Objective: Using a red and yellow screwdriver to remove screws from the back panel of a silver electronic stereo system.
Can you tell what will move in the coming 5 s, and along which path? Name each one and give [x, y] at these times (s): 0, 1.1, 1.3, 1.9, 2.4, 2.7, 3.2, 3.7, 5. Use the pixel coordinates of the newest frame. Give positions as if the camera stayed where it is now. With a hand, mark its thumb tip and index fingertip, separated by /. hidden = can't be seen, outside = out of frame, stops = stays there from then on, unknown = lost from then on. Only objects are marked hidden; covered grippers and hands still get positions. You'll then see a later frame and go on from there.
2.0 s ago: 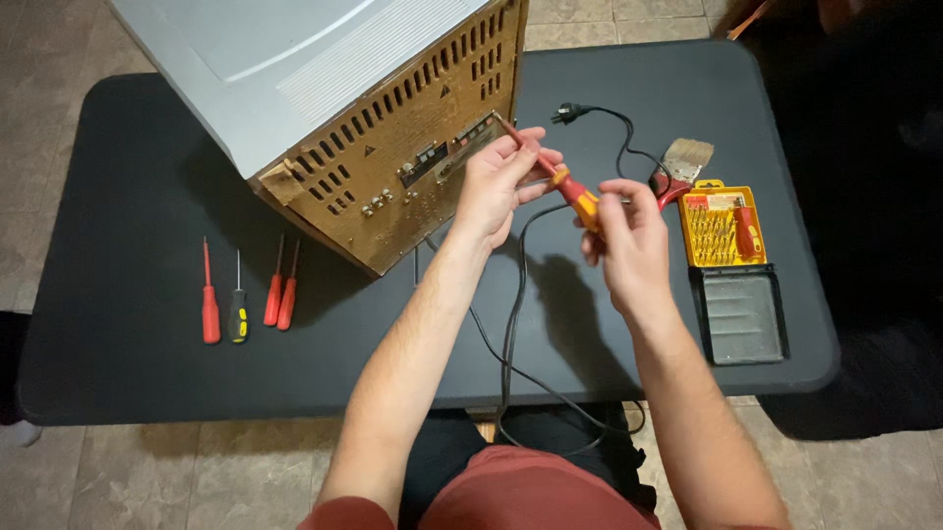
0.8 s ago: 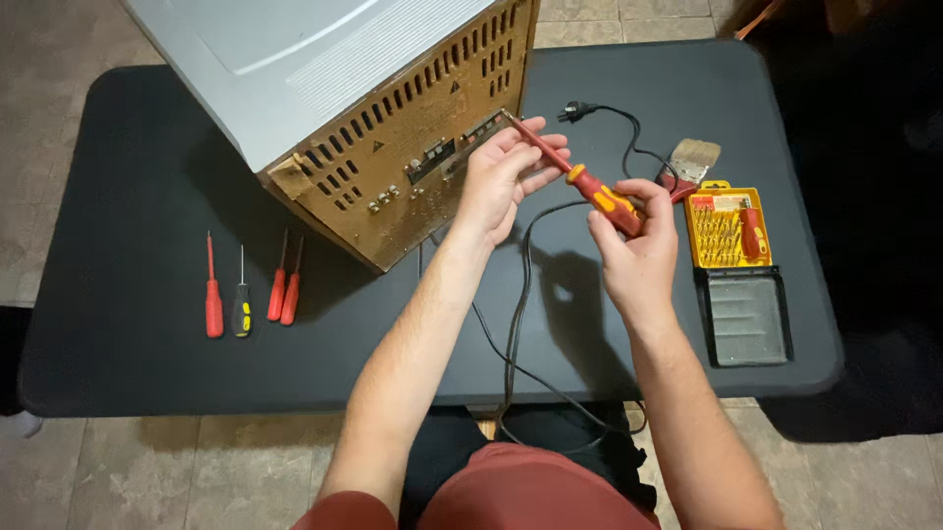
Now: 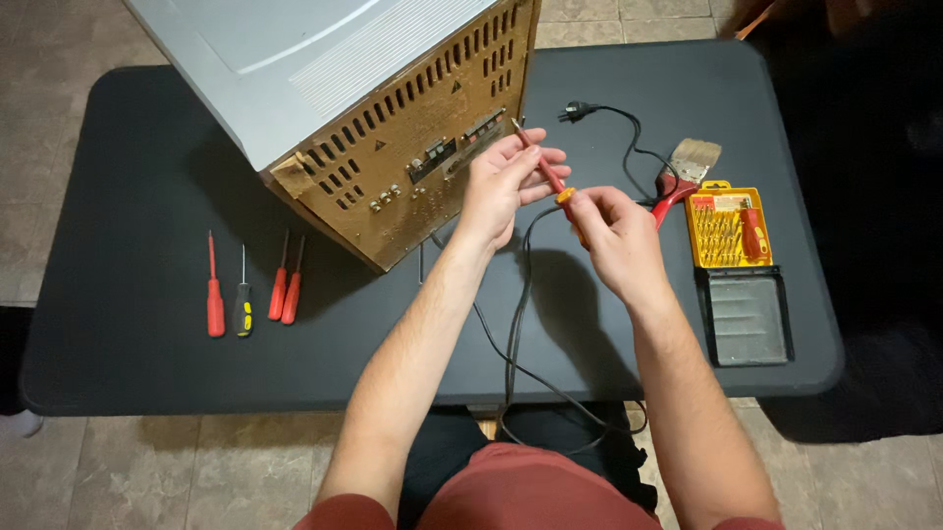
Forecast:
red and yellow screwdriver: [564, 196] [562, 186] [562, 183] [573, 175] [565, 196] [558, 209] [552, 208] stops
left hand: [538, 148]/[543, 133] [530, 138]/[536, 123] [527, 136]/[534, 120] [534, 136]/[536, 120] [533, 145]/[537, 132] [535, 156]/[541, 149] [528, 155]/[531, 148] stops
right hand: [571, 195]/[567, 206] [568, 191]/[560, 199] [578, 184]/[564, 193] [615, 188]/[613, 183] [586, 178]/[588, 182] [523, 103]/[536, 149] [502, 105]/[517, 135] [504, 109]/[513, 129] [503, 112]/[503, 123]

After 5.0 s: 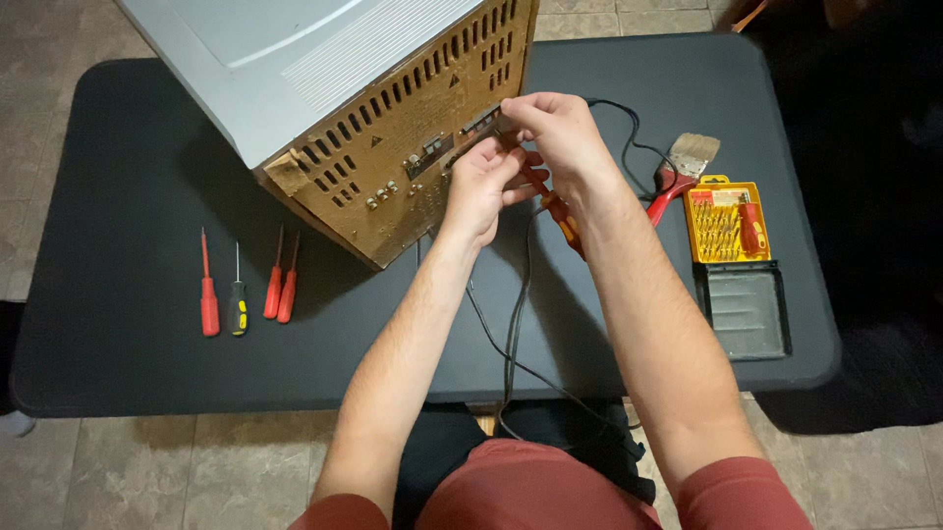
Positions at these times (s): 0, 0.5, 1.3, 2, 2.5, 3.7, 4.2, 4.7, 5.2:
red and yellow screwdriver: [548, 199] [545, 202] [510, 237] [523, 212] [526, 207] [530, 200] [533, 196] [535, 198] [526, 209]
small metal screw: [501, 105] [510, 116] [503, 226] stops
left hand: [524, 147]/[529, 138] [521, 151]/[525, 145] [481, 193]/[483, 177] [498, 174]/[502, 157] [498, 167]/[504, 152] [505, 159]/[512, 149] [508, 160]/[514, 150] [507, 157]/[515, 149] [500, 162]/[510, 154]
right hand: [504, 106]/[504, 117] [517, 118]/[510, 120] [540, 217]/[534, 221] [542, 247]/[539, 230] [553, 232]/[537, 228] [546, 250]/[556, 213] [547, 245]/[561, 205] [552, 244]/[585, 204] [590, 222]/[544, 223]

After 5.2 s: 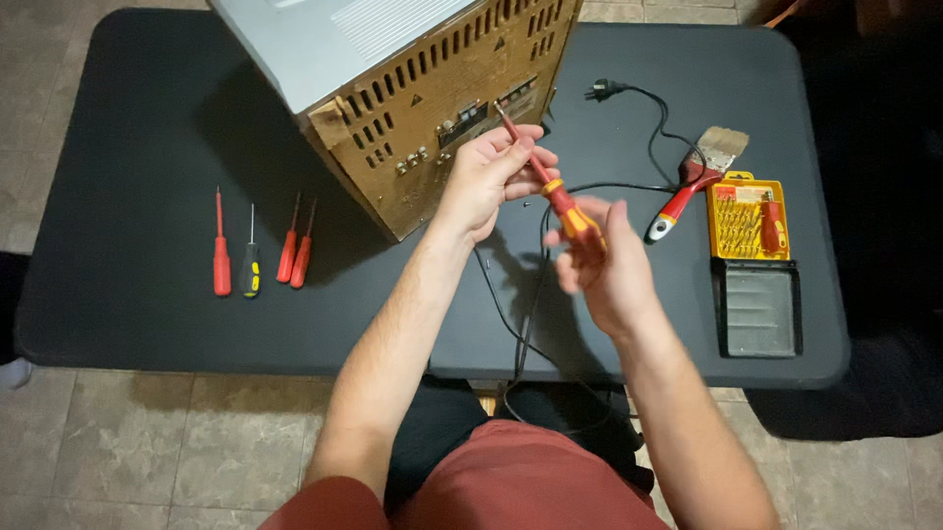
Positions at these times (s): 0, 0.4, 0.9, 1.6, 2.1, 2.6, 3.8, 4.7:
red and yellow screwdriver: [553, 187] [558, 179] [557, 179] [554, 183] [557, 184] [556, 182] [537, 209] [533, 205]
left hand: [531, 137]/[539, 131] [531, 132]/[540, 128] [533, 131]/[540, 123] [529, 136]/[536, 124] [533, 137]/[535, 120] [531, 134]/[533, 122] [530, 161]/[531, 147] [523, 160]/[526, 143]
right hand: [620, 203]/[570, 203] [558, 226]/[610, 183] [553, 227]/[595, 200] [615, 201]/[571, 202] [574, 221]/[595, 191] [560, 223]/[607, 185] [546, 133]/[556, 96] [526, 86]/[531, 91]

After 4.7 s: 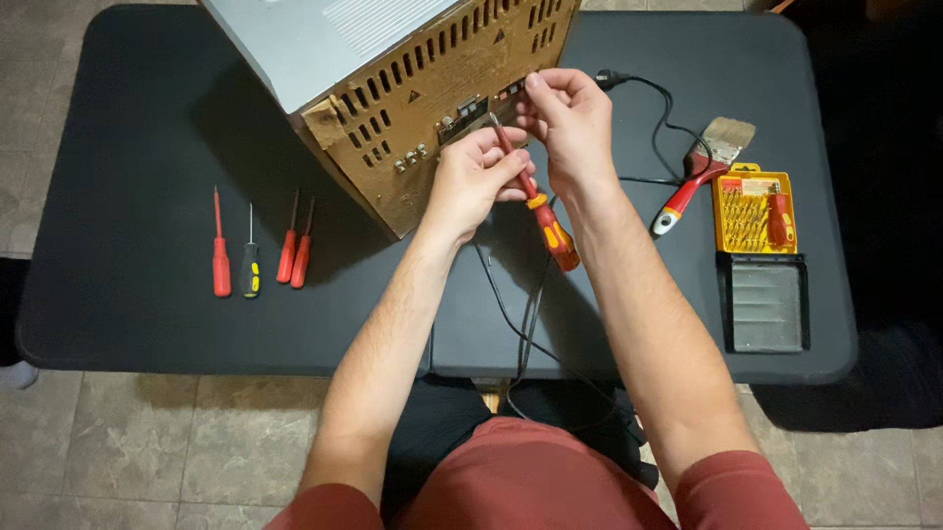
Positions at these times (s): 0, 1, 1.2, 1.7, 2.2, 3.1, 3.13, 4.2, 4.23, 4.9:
red and yellow screwdriver: [536, 200] [546, 185] [546, 183] [546, 173] [550, 170] [557, 167] [559, 166] [551, 173] [552, 169] [560, 161]
left hand: [526, 154]/[528, 137] [522, 134]/[525, 120] [520, 130]/[525, 118] [517, 130]/[530, 124] [525, 130]/[536, 122] [531, 131]/[538, 118] [531, 132]/[537, 116] [524, 133]/[529, 106] stops
right hand: [528, 78]/[533, 83] [558, 209]/[553, 193] [562, 205]/[555, 193] [560, 206]/[559, 188] [592, 199]/[573, 205] [624, 198]/[592, 191] [617, 201]/[594, 189] [587, 200]/[576, 196] [585, 201]/[580, 192] [586, 206]/[596, 188]

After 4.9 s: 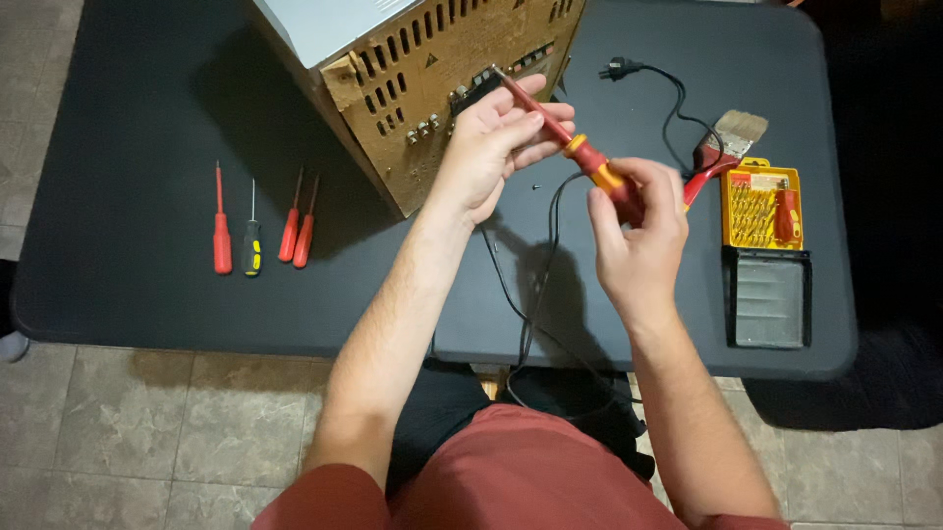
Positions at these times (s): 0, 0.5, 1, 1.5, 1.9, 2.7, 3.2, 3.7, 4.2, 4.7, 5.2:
red and yellow screwdriver: [575, 144] [576, 146] [574, 151] [569, 157] [571, 158] [556, 168] [560, 167] [575, 150] [561, 171] [542, 203] [538, 196]
left hand: [541, 117]/[545, 81] [539, 109]/[545, 83] [548, 107]/[550, 90] [544, 111]/[542, 85] [540, 106]/[542, 85] [530, 109]/[532, 84] [532, 107]/[532, 83] [531, 114]/[537, 87] [539, 122]/[543, 109] [523, 153]/[526, 151] [519, 146]/[524, 136]
right hand: [599, 191]/[611, 171] [605, 191]/[618, 175] [599, 204]/[626, 175] [605, 194]/[612, 176] [589, 207]/[603, 183] [576, 190]/[561, 202] [580, 186]/[566, 202] [620, 174]/[606, 173] [575, 181]/[593, 168] [499, 55]/[528, 101] [493, 64]/[498, 83]

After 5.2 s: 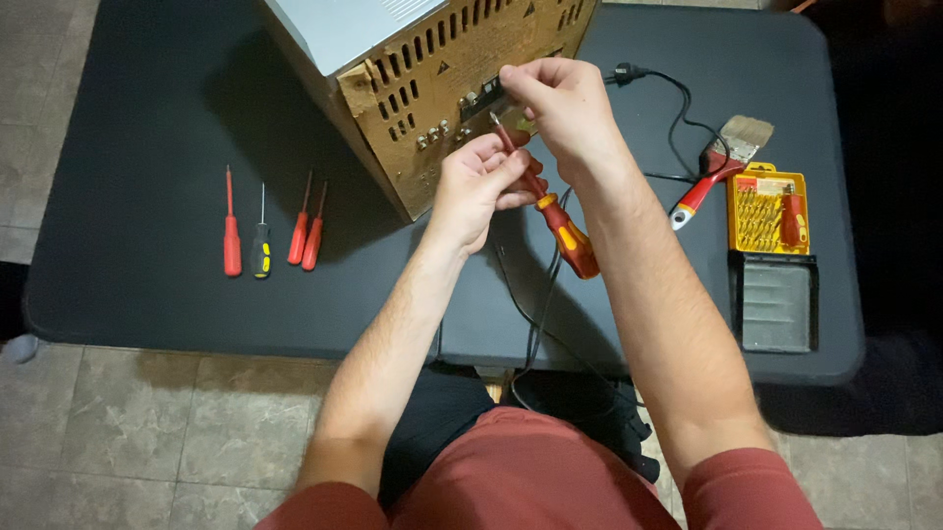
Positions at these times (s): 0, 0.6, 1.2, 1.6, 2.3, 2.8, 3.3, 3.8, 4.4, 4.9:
red and yellow screwdriver: [545, 202] [542, 203] [569, 275] [568, 253] [553, 199] [537, 188] stops
left hand: [526, 153]/[531, 143] [522, 153]/[528, 146] [567, 228]/[569, 206] [560, 201]/[562, 185] [523, 148]/[528, 133] [503, 136]/[508, 123] stops
right hand: [501, 72]/[506, 91] [504, 91]/[514, 95] [509, 194]/[497, 177] [523, 194]/[519, 183] [571, 236]/[570, 205] [556, 217]/[550, 194] [556, 212]/[545, 194] [577, 204]/[546, 199] [556, 207]/[542, 194] [536, 227]/[562, 181]

